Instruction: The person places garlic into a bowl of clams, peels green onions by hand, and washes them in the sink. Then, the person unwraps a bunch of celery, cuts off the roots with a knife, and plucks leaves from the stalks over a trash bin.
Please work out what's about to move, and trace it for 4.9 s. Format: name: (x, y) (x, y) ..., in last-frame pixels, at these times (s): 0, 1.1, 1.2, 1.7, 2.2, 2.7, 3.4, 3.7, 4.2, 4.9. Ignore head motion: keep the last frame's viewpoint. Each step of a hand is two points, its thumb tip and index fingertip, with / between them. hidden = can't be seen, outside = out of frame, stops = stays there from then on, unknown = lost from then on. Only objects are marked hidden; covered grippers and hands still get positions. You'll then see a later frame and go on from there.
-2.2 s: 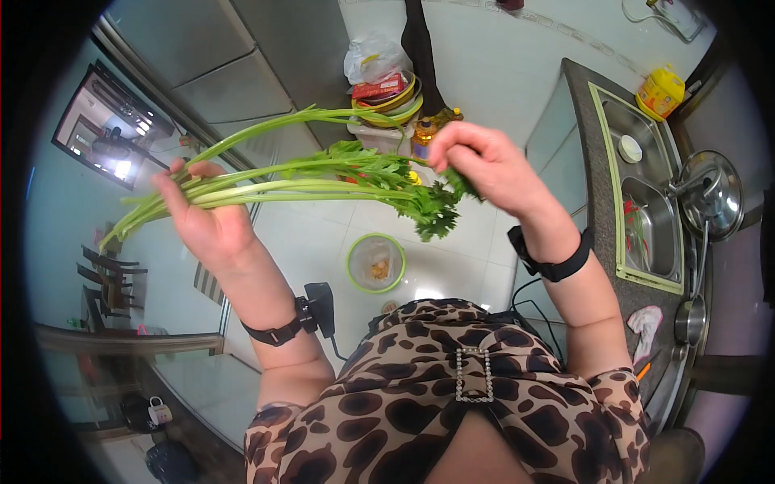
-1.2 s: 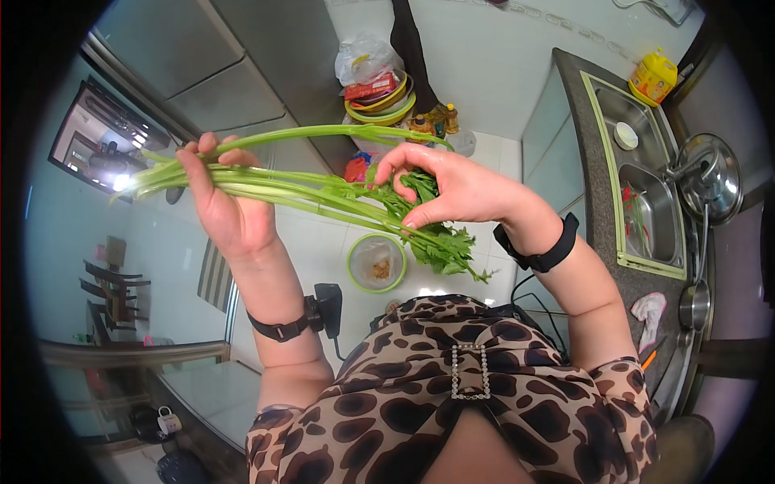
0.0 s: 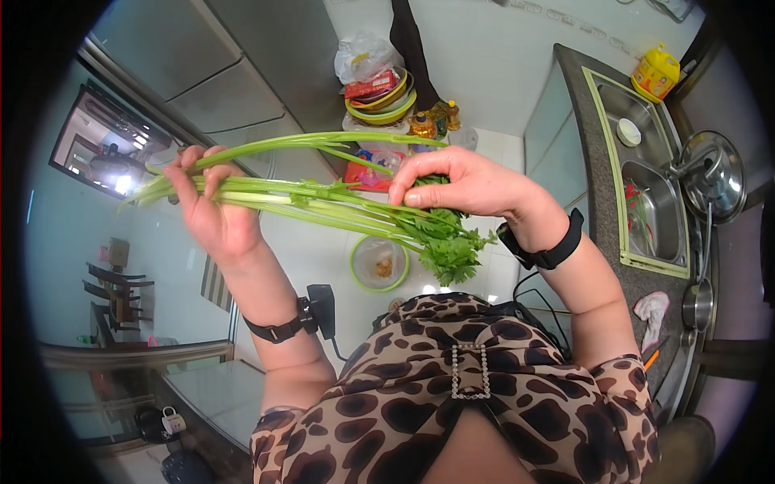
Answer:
bunch of celery: (309, 200) (311, 195) (311, 194) (314, 197) (314, 199) (317, 205) (313, 181) (309, 178) (294, 180) (293, 165)
handful of celery leaves: (431, 183) hidden hidden (412, 196) (435, 218) (433, 201) (479, 173) (430, 197) (446, 219) (469, 206)
left hand: (165, 172)/(178, 167) (176, 152)/(187, 148) (177, 151)/(189, 147) (179, 152)/(190, 148) (170, 158)/(181, 157) (176, 157)/(185, 157) (169, 172)/(181, 164) (169, 173)/(184, 162) (172, 167)/(182, 162) (160, 173)/(178, 161)
right hand: (410, 204)/(394, 201) (394, 213)/(385, 233) (390, 201)/(386, 219) (386, 214)/(376, 207) (391, 205)/(384, 206) (404, 220)/(400, 204) (450, 163)/(445, 157) (418, 201)/(417, 187) (416, 200)/(413, 198) (441, 185)/(428, 188)

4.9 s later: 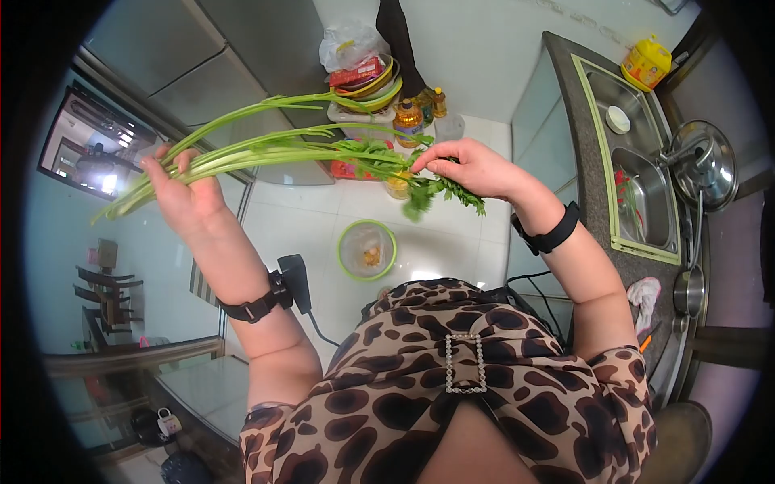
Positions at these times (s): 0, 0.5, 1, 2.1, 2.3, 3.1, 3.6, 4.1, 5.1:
bunch of celery: (276, 150) (279, 149) (266, 150) (256, 155) (251, 155) (269, 144) (269, 155) (262, 161) (271, 157)
handful of celery leaves: (458, 189) (440, 204) (449, 226) (445, 233) (455, 238) (445, 167) (415, 184) (405, 187) (406, 194)
left hand: (141, 165)/(159, 152) (140, 168)/(158, 156) (130, 177)/(146, 166) (112, 190)/(125, 180) (111, 196)/(124, 186) (137, 182)/(151, 170) (133, 168)/(146, 157) (121, 179)/(138, 167) (136, 161)/(149, 149)
right hand: (429, 168)/(416, 171) (412, 201)/(408, 183) (420, 207)/(402, 216) (411, 204)/(403, 216) (424, 235)/(420, 238) (417, 139)/(408, 135) (377, 147)/(379, 141) (372, 173)/(379, 157) (391, 154)/(398, 150)

